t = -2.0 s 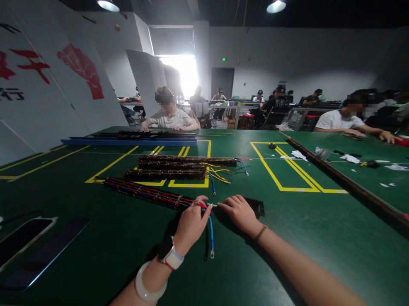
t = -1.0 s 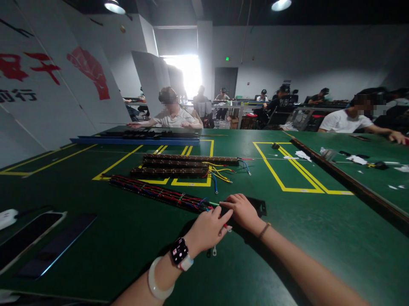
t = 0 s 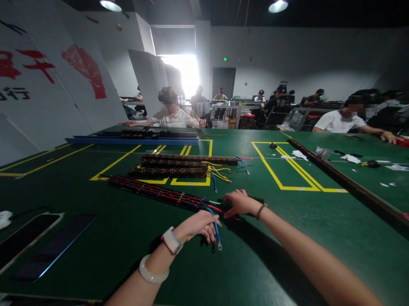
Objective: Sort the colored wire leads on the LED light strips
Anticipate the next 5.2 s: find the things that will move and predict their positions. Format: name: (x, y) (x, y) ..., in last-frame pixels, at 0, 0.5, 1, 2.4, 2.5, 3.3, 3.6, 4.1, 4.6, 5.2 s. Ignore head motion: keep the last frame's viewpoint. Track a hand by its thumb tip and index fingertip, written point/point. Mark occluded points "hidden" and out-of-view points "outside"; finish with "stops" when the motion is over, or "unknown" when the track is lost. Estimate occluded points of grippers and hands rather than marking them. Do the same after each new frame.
black plastic socket with green wire: (242, 205) (239, 214) (240, 223) (252, 199) stops
left hand: (222, 216)/(221, 227) (223, 214)/(222, 221) (226, 216)/(223, 223) (223, 218)/(224, 222) (223, 217)/(223, 221) (220, 213)/(225, 222) (222, 218)/(225, 222) (221, 217)/(224, 223) (223, 219)/(225, 224) (220, 219)/(208, 235)
right hand: (225, 219)/(224, 203) (225, 221)/(224, 213) (225, 224)/(223, 217) (229, 214)/(223, 211) (230, 221)/(222, 217) (219, 207)/(220, 209) (200, 192)/(205, 196) (191, 194)/(198, 197) (216, 199)/(215, 198) (231, 205)/(225, 203)

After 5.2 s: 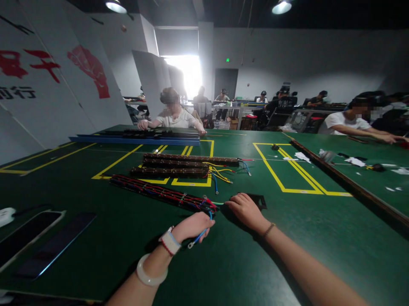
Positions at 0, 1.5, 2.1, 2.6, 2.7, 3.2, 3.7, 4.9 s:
black plastic socket with green wire: (256, 201) (249, 201) (243, 214) (250, 243) (250, 244) (246, 197) (253, 194) (254, 200)
left hand: (221, 221)/(208, 237) (208, 215)/(211, 225) (224, 218)/(220, 222) (231, 224)/(225, 226) (230, 226)/(224, 226) (225, 224)/(224, 226) (225, 222)/(221, 225) (223, 220)/(224, 226)
right hand: (231, 207)/(226, 205) (235, 211)/(228, 199) (236, 218)/(228, 214) (227, 224)/(226, 224) (229, 220)/(227, 222) (231, 198)/(229, 199) (230, 202)/(226, 202) (188, 196)/(193, 200)

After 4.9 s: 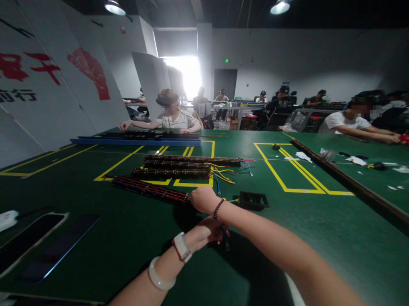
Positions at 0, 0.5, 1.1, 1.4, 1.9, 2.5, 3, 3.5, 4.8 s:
black plastic socket with green wire: (254, 200) (254, 200) (254, 200) (254, 200) (254, 200) (247, 204) (249, 218) (254, 236) (255, 199)
left hand: (226, 221)/(227, 226) (227, 218)/(227, 226) (220, 224)/(213, 231) (223, 215)/(216, 229) (225, 222)/(220, 227) (227, 220)/(228, 227) (229, 220)/(231, 223) (231, 223)/(227, 224) (221, 211)/(225, 220)
right hand: (191, 197)/(195, 201) (227, 201)/(222, 199) (236, 209)/(229, 207) (235, 204)/(228, 200) (214, 194)/(210, 190) (235, 213)/(230, 203) (233, 220)/(232, 215) (234, 214)/(232, 217) (227, 220)/(222, 214)

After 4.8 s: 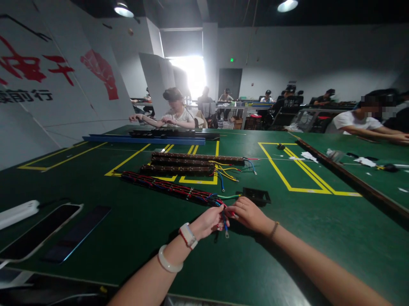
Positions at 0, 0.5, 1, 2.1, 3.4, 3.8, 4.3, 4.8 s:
black plastic socket with green wire: (257, 196) (257, 196) (257, 196) (257, 196) (247, 206) (252, 228) (251, 217) (257, 195)
left hand: (225, 207)/(228, 216) (228, 209)/(230, 217) (229, 211)/(231, 217) (220, 203)/(216, 215) (230, 213)/(231, 219) (232, 218)/(231, 216) (229, 214)/(228, 217) (226, 215)/(226, 218)
right hand: (231, 215)/(226, 210) (204, 185)/(209, 189) (218, 187)/(218, 192) (236, 199)/(230, 191) (237, 210)/(233, 206) (233, 215)/(232, 216) (236, 205)/(236, 209) (235, 196)/(231, 196)

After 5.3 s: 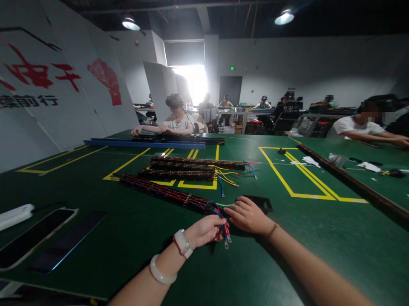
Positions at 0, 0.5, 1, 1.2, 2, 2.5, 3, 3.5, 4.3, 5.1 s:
black plastic socket with green wire: (261, 204) (261, 204) (261, 204) (261, 204) (261, 204) (261, 204) (249, 207) (250, 218) (259, 215) (261, 206)
left hand: (228, 221)/(225, 224) (227, 221)/(228, 228) (225, 220)/(227, 228) (227, 220)/(228, 227) (227, 220)/(219, 234) (227, 224)/(223, 231) (228, 219)/(230, 231) (231, 222)/(232, 227) (231, 216)/(229, 225) (226, 214)/(229, 224)
right hand: (232, 221)/(224, 212) (214, 194)/(217, 200) (196, 197)/(203, 200) (215, 197)/(212, 197) (237, 207)/(230, 204) (221, 210)/(218, 199) (242, 217)/(233, 203) (240, 222)/(236, 219) (239, 205)/(237, 209) (234, 223)/(224, 216)

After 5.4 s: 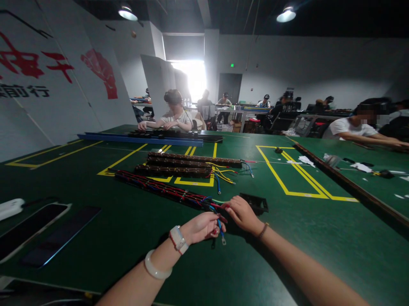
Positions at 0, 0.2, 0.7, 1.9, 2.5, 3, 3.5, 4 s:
black plastic socket with green wire: (256, 204) (256, 204) (256, 204) (256, 204) (256, 204) (243, 206) (242, 218) (244, 232)
left hand: (221, 215)/(225, 222) (223, 218)/(227, 224) (224, 217)/(225, 222) (222, 216)/(214, 228) (223, 218)/(220, 225) (224, 217)/(224, 224) (228, 221)/(226, 224) (228, 222)/(225, 225)
right hand: (226, 209)/(222, 210) (213, 191)/(216, 198) (192, 198)/(197, 201) (228, 203)/(221, 200) (224, 191)/(223, 183) (235, 215)/(228, 203) (230, 226)/(228, 218) (226, 220)/(226, 218)

